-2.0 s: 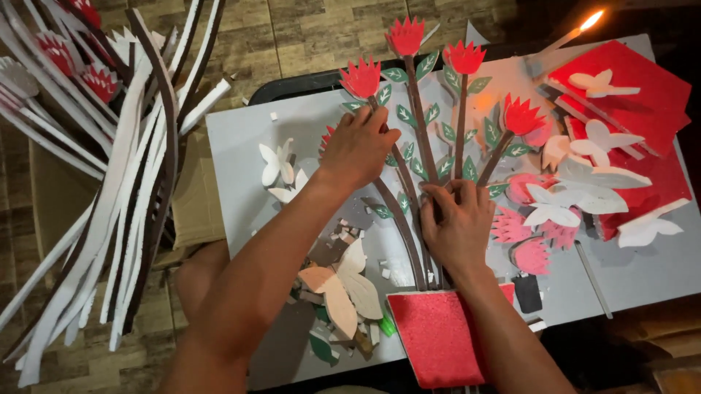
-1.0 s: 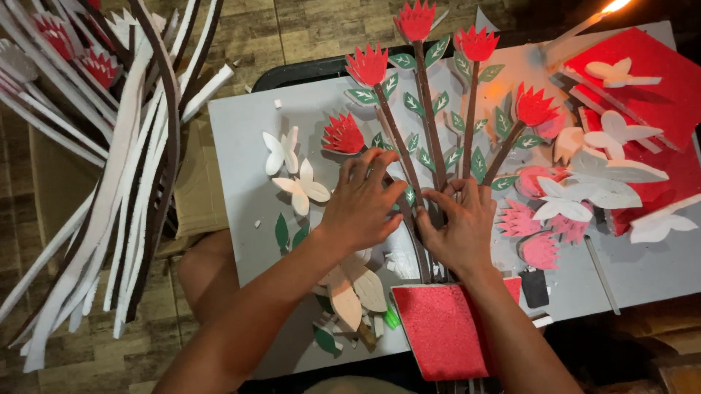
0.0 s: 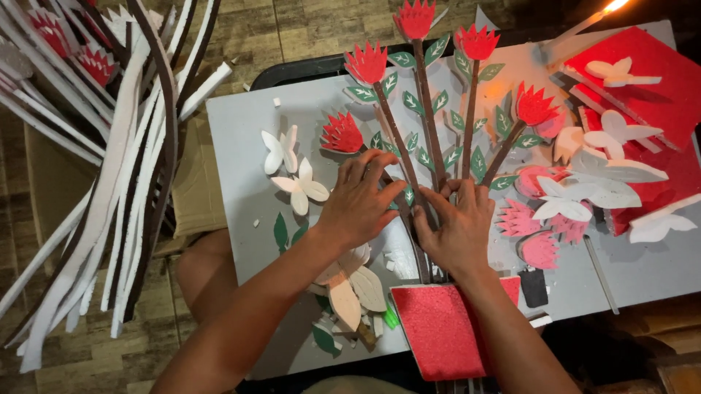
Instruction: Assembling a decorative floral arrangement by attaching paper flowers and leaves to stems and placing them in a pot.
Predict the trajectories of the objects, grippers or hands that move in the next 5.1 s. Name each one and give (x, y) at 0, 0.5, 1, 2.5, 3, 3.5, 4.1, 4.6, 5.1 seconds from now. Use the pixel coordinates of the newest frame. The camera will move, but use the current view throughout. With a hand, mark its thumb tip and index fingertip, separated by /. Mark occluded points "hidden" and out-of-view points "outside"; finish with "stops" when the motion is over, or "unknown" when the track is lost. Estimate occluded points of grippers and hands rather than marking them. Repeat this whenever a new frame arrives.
red flower on short curved brown stem: (403, 208) (402, 207) (395, 195) stops
left hand: (391, 210)/(398, 184) (392, 211)/(399, 184) (364, 161)/(360, 148) (382, 142)/(372, 139) stops
right hand: (418, 205)/(421, 193) (418, 203)/(423, 191) (439, 183)/(445, 179) (436, 150)/(445, 147) (430, 137)/(444, 142) (397, 135)/(413, 131) (400, 128)/(412, 130) (428, 137)/(443, 144) (430, 135)/(446, 141)

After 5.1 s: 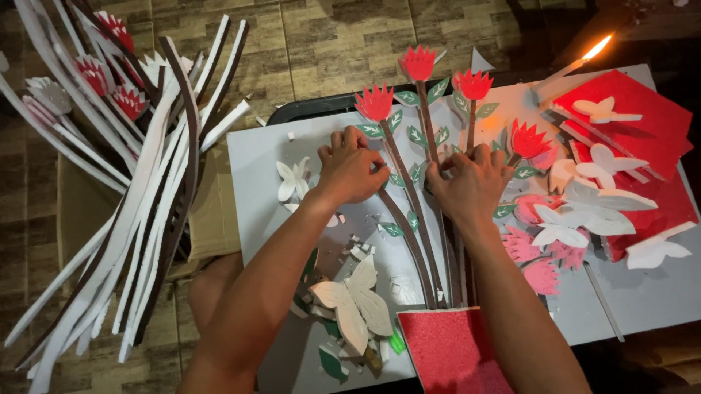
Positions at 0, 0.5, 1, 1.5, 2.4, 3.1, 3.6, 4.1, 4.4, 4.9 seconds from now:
translucent glue stick: (603, 301) (603, 301) (603, 299) (602, 297) (612, 300) (537, 261) (453, 196) (406, 170) stops
right hand: (431, 165)/(446, 171) (430, 165)/(446, 172) (572, 246)/(582, 237) (615, 317)/(636, 307) (636, 330)/(643, 330) (536, 286)/(536, 269) (453, 217)/(456, 199) (401, 190)/(410, 173) (404, 187)/(412, 175) (404, 185)/(411, 175)

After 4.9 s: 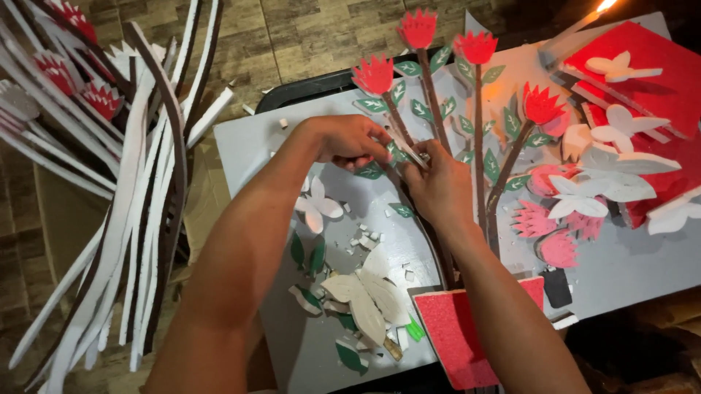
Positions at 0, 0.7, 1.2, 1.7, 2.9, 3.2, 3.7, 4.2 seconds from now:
translucent glue stick: (409, 151) (411, 149) (406, 148) (411, 147) (609, 85) (649, 23) stops
right hand: (407, 168)/(414, 157) (404, 170)/(416, 144) (405, 171)/(414, 144) (411, 168)/(420, 143) (604, 93)/(599, 95) (664, 45)/(659, 41) (648, 44)/(657, 27) (650, 41)/(657, 35)

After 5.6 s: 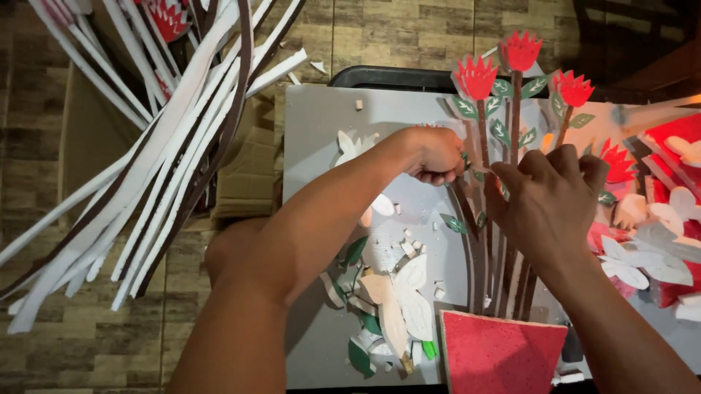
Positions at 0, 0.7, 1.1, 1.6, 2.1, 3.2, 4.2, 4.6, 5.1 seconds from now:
translucent glue stick: hidden hidden hidden (530, 142) (505, 170) (486, 176) (485, 177) (484, 176) (486, 182)
red flower on short curved brown stem: (467, 213) (465, 213) (464, 214) (462, 214) (461, 220) (457, 221) stops
left hand: (456, 172)/(460, 175) (457, 171)/(459, 175) (451, 168)/(459, 175) (452, 175)/(461, 175) (450, 177)/(450, 169) (451, 167)/(451, 186) (449, 166)/(444, 161) stops
right hand: (497, 168)/(504, 166) (504, 162)/(500, 158) (509, 149)/(494, 144) (544, 145)/(553, 148) (471, 193)/(498, 194) (466, 192)/(483, 200) stops

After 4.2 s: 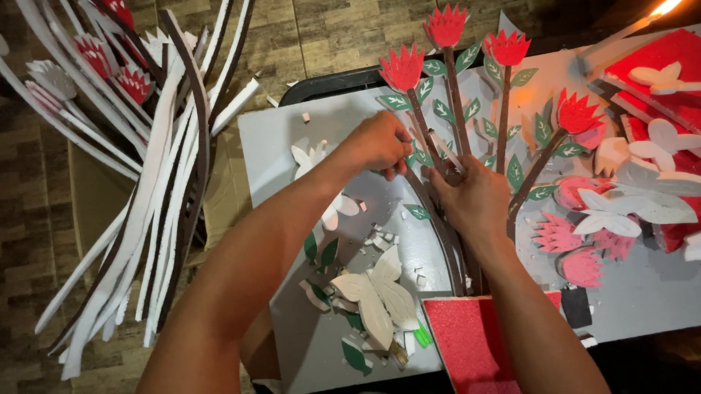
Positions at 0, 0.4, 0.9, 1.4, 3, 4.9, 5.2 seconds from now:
translucent glue stick: (447, 151) (446, 150) (449, 155) (446, 157) (457, 153) hidden (653, 235)
left hand: (408, 149)/(407, 144) (406, 153)/(404, 148) (409, 152)/(407, 149) (404, 151)/(403, 158) (410, 153)/(404, 160) (139, 108)/(147, 90) (321, 96)/(316, 112)
right hand: (429, 173)/(448, 173) (432, 172)/(448, 172) (432, 173)/(447, 172) (431, 174)/(446, 173) (437, 172)/(455, 169) outside (623, 249)/(623, 245)

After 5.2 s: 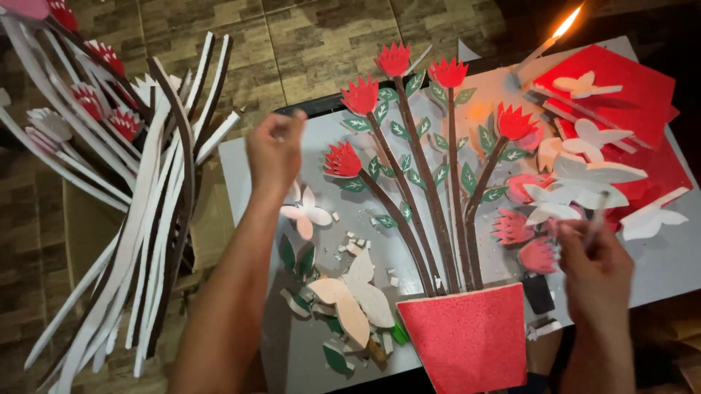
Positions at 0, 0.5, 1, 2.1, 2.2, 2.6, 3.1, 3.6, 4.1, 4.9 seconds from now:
translucent glue stick: (596, 219) hidden hidden (405, 87) (409, 85) (409, 86) (449, 145) (494, 213) (481, 213) (499, 207)
left hand: (294, 119)/(292, 132) (305, 108)/(299, 86) (367, 103)/(357, 82) (368, 103)/(352, 78) (368, 103)/(352, 78) (370, 101)/(353, 77) (368, 96)/(350, 76) (361, 91)/(347, 79) (353, 81)/(346, 78) (366, 93)/(350, 68)
right hand: (573, 233)/(573, 231) (481, 229)/(492, 229) (430, 213)/(448, 211) (406, 117)/(419, 110) (409, 114)/(420, 109) (408, 114)/(422, 109) (458, 186)/(480, 189) (465, 233)/(492, 243) (449, 237)/(476, 241) (463, 231)/(488, 241)

